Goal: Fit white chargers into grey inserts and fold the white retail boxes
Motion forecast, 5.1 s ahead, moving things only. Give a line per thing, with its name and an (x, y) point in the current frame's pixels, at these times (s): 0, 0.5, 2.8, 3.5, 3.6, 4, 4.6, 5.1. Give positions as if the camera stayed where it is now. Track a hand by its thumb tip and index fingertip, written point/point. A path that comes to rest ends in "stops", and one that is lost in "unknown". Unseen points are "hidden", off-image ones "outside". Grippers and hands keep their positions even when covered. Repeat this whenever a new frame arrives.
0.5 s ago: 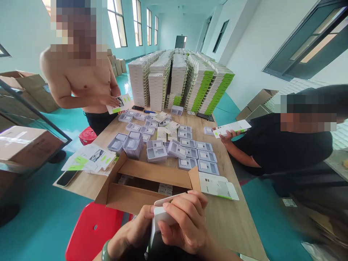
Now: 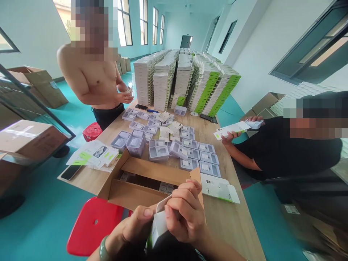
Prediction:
white and green retail box: (160, 223) (158, 219) (172, 202) (176, 202) (175, 195) (171, 192) (172, 192) (168, 198)
left hand: (151, 208)/(170, 217) (152, 204)/(165, 199) unknown
right hand: (171, 204)/(170, 211) (164, 197)/(163, 204) (179, 195)/(173, 193) (182, 193)/(180, 197) (184, 187)/(182, 191) (178, 187)/(181, 169) (175, 190)/(179, 169) (183, 179)/(176, 175)

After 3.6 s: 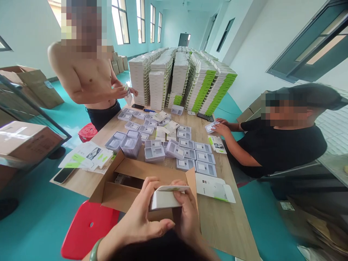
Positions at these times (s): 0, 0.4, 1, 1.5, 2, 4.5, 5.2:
white and green retail box: (166, 199) (163, 195) (164, 195) (160, 201) (161, 205) hidden hidden
left hand: (170, 216)/(169, 191) (159, 207)/(166, 181) (161, 207)/(166, 182) (167, 199)/(166, 189) (154, 176)/(152, 173) (97, 164)/(98, 168) (87, 161)/(87, 163)
right hand: (175, 190)/(173, 194) (169, 191)/(174, 171) (166, 193)/(173, 171) (176, 181)/(169, 177) (171, 181)/(167, 170) unknown

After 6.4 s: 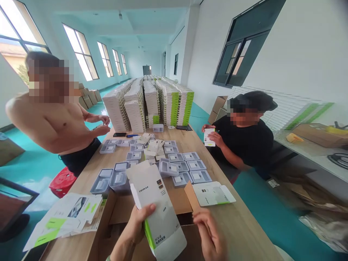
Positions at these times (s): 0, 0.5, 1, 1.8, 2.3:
white and green retail box: (157, 210) (170, 220) (166, 217) (169, 232) (180, 240)
left hand: (155, 205)/(160, 195) (172, 213)/(173, 211) (153, 199)/(149, 192) (155, 227)/(157, 220) (164, 230)/(169, 227)
right hand: (194, 219)/(187, 221) (178, 200)/(169, 199) (170, 204)/(166, 205) (184, 209)/(170, 208) (178, 220)/(168, 196)

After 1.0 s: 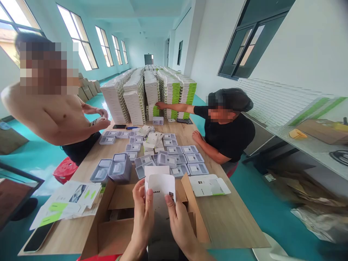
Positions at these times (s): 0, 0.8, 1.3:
white and green retail box: (160, 205) (162, 219) (172, 226)
left hand: (148, 188)/(145, 182) (149, 214)/(152, 207) (157, 216)/(163, 214)
right hand: (165, 194)/(161, 194) (177, 198)/(164, 197) (171, 209)/(163, 186)

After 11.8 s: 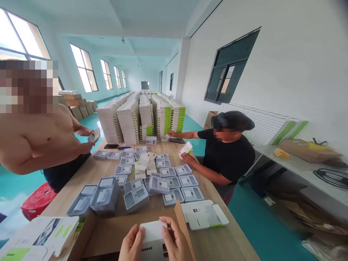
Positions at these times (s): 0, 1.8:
white and green retail box: (153, 243) (149, 251)
left hand: (143, 226)/(145, 241) (146, 239)/(145, 227)
right hand: (165, 225)/(159, 221) (151, 237)/(153, 225)

